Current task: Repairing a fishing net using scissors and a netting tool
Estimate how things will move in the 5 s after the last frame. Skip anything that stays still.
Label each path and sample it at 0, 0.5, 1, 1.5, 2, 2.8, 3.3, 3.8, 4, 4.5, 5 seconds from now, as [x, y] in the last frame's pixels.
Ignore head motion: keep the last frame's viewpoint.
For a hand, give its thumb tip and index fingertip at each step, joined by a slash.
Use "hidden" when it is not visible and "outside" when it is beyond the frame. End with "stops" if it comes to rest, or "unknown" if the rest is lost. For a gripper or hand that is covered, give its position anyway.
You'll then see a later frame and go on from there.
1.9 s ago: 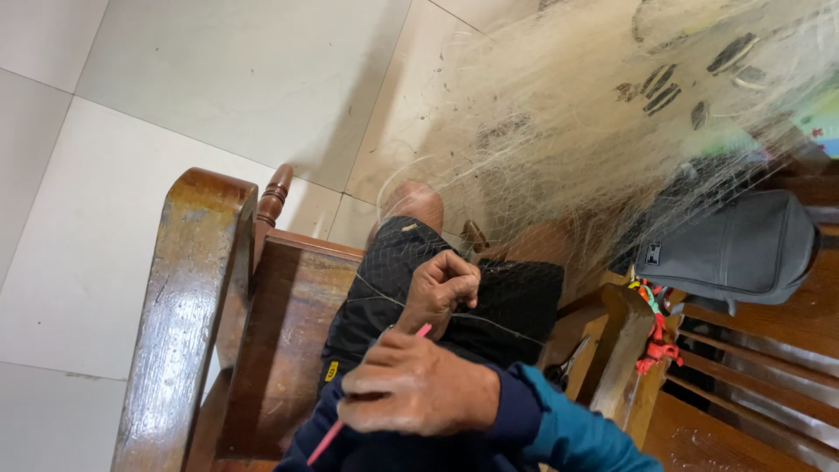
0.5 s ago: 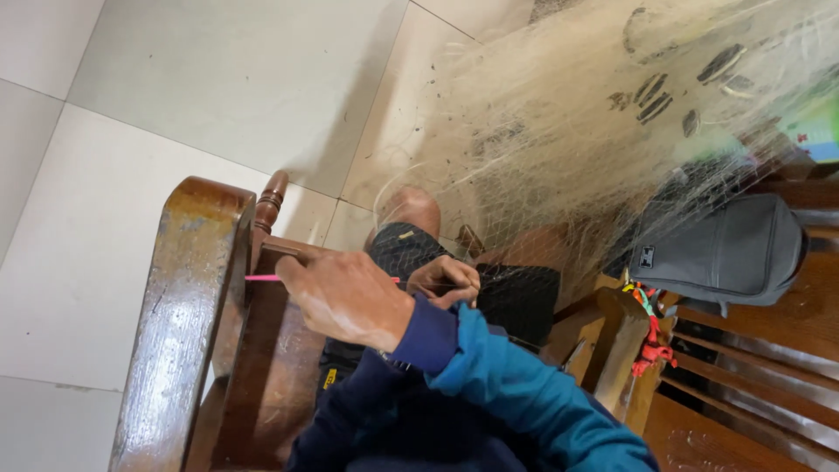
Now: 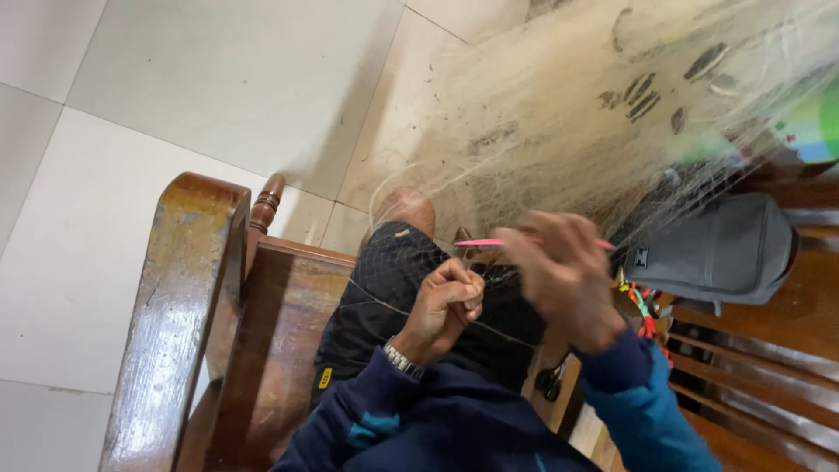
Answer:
pink netting needle: [535, 243] [525, 290] [505, 282] [493, 297] [455, 454] [470, 419] [500, 393] [536, 350] [559, 341] [509, 308] [498, 321]
translucent fishing net: [577, 138] [582, 136] [582, 136] [584, 137] [585, 137] [591, 137] [599, 136] [599, 138] [604, 139] [613, 155] [620, 165]
left hand: [476, 291]/[466, 285] [480, 289]/[470, 284] [485, 291]/[475, 287] [488, 293]/[477, 289] [483, 293]/[468, 295] [480, 297]/[492, 312] [473, 267]/[478, 274] [459, 281]/[462, 277] [463, 278]/[455, 275] [462, 270]/[455, 262] [471, 267]/[460, 261]
right hand: [511, 248]/[489, 243] [523, 291]/[518, 283] [506, 281]/[506, 275] [494, 294]/[496, 278] [458, 444]/[450, 447] [466, 414]/[461, 431] [495, 392]/[489, 400] [534, 357]/[521, 356] [557, 352]/[543, 352] [513, 319]/[504, 320] [502, 337]/[501, 321]

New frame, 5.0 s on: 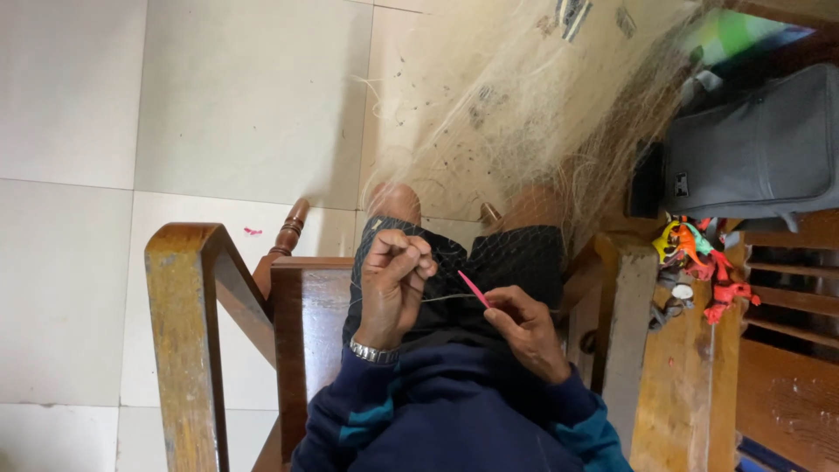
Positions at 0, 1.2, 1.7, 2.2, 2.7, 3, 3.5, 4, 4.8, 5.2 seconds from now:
pink netting needle: [478, 294] [519, 280] [712, 295] [505, 239] [483, 201] [495, 212] [500, 247] [514, 264] [496, 273] [432, 352]
translucent fishing net: [537, 102] [552, 94] [540, 96] [535, 86] [539, 87] [529, 92] [521, 93] [502, 94] [467, 113] [470, 107]
left hand: [415, 249]/[403, 246] [424, 256]/[410, 254] [431, 271]/[421, 266] [421, 273]/[414, 258] [411, 267]/[407, 248] [453, 275]/[445, 257] [496, 274]/[489, 251] [511, 275]/[508, 247] [481, 288]/[482, 256] [449, 279]/[446, 256]
right hand: [485, 309]/[482, 294] [519, 283]/[522, 292] [694, 295]/[718, 280] [523, 234]/[508, 226] [477, 210]/[467, 209] [485, 221]/[479, 223] [497, 245]/[491, 244] [522, 255]/[515, 255] [501, 259]/[496, 260] [432, 341]/[430, 350]

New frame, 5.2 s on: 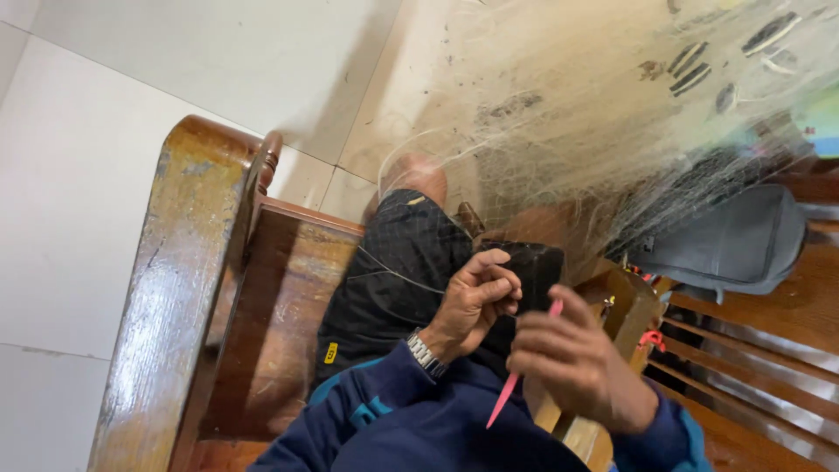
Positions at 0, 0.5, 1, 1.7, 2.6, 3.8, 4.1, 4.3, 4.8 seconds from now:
pink netting needle: [522, 364] [509, 404] [485, 445] outside outside [336, 360] [333, 338] [336, 361] [553, 444]
translucent fishing net: [603, 121] [619, 127] [622, 128] [621, 139] [657, 151] [651, 122] [654, 125] [654, 124] [653, 133]
left hand: [509, 284]/[507, 260] [497, 282]/[494, 259] [505, 273]/[500, 257] [493, 280]/[489, 266] [517, 297]/[505, 283] [512, 281]/[493, 274] [520, 281]/[502, 275] [518, 273]/[499, 270] [530, 290]/[512, 285]
right hand: [531, 354]/[513, 360] [531, 400]/[511, 395] [497, 442]/[488, 429] outside/[457, 466] outside [358, 373]/[333, 372] [350, 351]/[333, 358] [357, 375]/[339, 381] [631, 456]/[533, 406]

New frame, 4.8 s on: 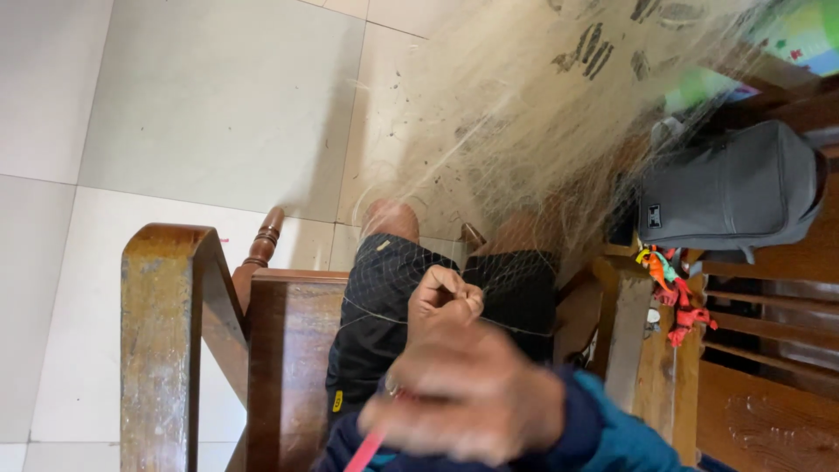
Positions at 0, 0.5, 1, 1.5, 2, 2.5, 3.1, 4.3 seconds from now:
pink netting needle: [374, 439] [514, 291] [497, 284] [473, 283] [461, 279] [684, 360] outside outside
translucent fishing net: [540, 125] [545, 118] [538, 108] [541, 106] [546, 117] [555, 121] [567, 131] [572, 145]
left hand: [474, 299]/[453, 298] [478, 302]/[453, 288] [481, 300]/[457, 284] [485, 298]/[462, 282] [483, 296]/[463, 282] [485, 301]/[461, 289] [495, 318]/[472, 306] [473, 322]/[465, 324]
right hand: [431, 439]/[377, 409] [540, 287]/[522, 283] [517, 277]/[504, 273] [486, 278]/[482, 269] [467, 282]/[468, 273] [681, 369]/[657, 363] outside outside

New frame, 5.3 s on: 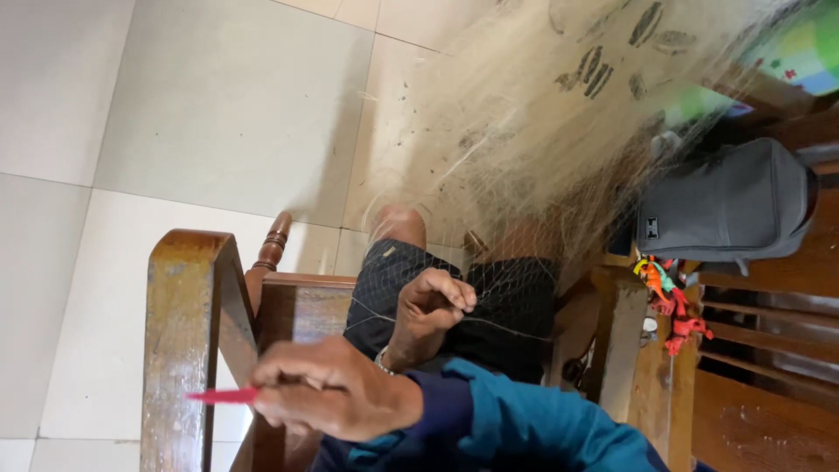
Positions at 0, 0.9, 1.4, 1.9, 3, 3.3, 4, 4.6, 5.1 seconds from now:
pink netting needle: [243, 395] [513, 301] [497, 293] [437, 424] hidden hidden hidden hidden hidden
translucent fishing net: [551, 138] [552, 140] [557, 143] [562, 145] [585, 145] [593, 140] [577, 143] [583, 141] [594, 142]
left hand: [463, 311]/[456, 302] [452, 278]/[455, 292] [454, 277]/[457, 290] [455, 278]/[455, 293] [462, 292]/[458, 288] [456, 291]/[453, 287] [458, 303]/[457, 292] [481, 290]/[454, 297] [470, 290]/[447, 290]
right hand: [272, 397]/[260, 410] [522, 300]/[517, 294] [508, 297]/[505, 287] [449, 408]/[435, 409] outside outside outside outside outside

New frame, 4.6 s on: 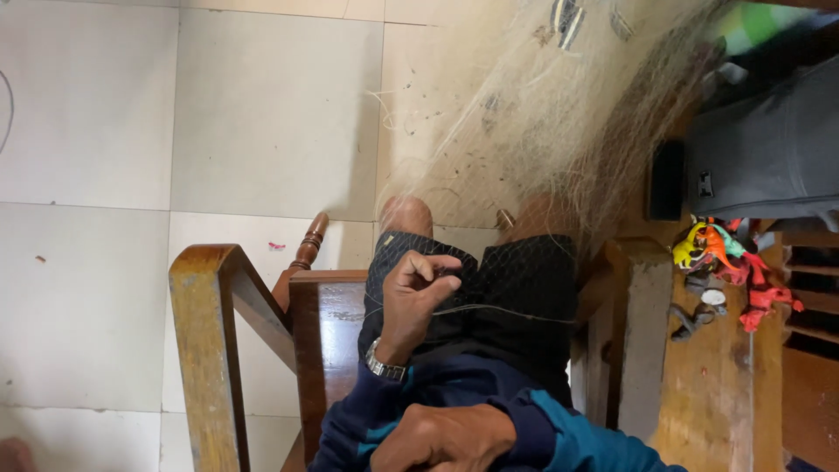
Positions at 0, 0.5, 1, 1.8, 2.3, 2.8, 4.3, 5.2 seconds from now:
pink netting needle: hidden hidden hidden hidden [383, 418] [500, 303] [334, 460] [193, 456]
translucent fishing net: [544, 108] [547, 109] [543, 116] [521, 122] [527, 122] [530, 120] [526, 123] [516, 118]
left hand: [454, 278]/[424, 288] [434, 281]/[407, 283] [438, 284]/[422, 286] [442, 313]/[434, 293] [451, 305]/[437, 299] [448, 308]/[436, 296] [452, 307]/[441, 299] [432, 303]/[431, 295]
right hand: outside outside outside outside outside [512, 313]/[503, 301] outside [219, 426]/[208, 431]

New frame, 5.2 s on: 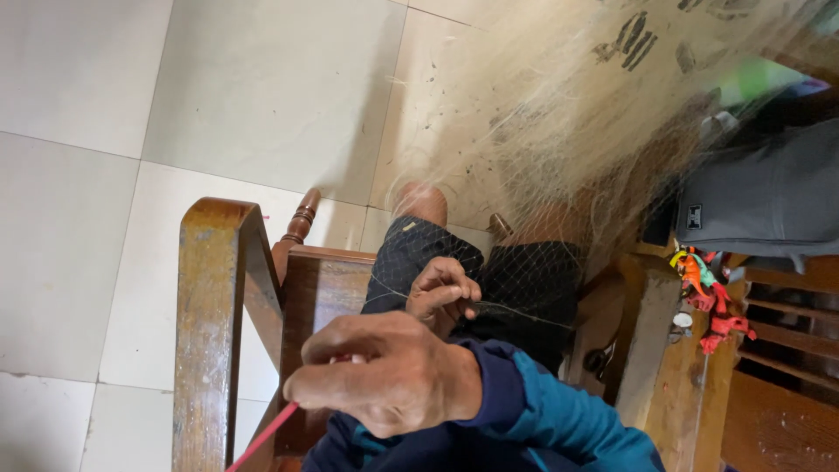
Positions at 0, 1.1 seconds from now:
pink netting needle: [286, 413] [224, 367]
right hand: [318, 383]/[296, 388] [261, 356]/[245, 337]

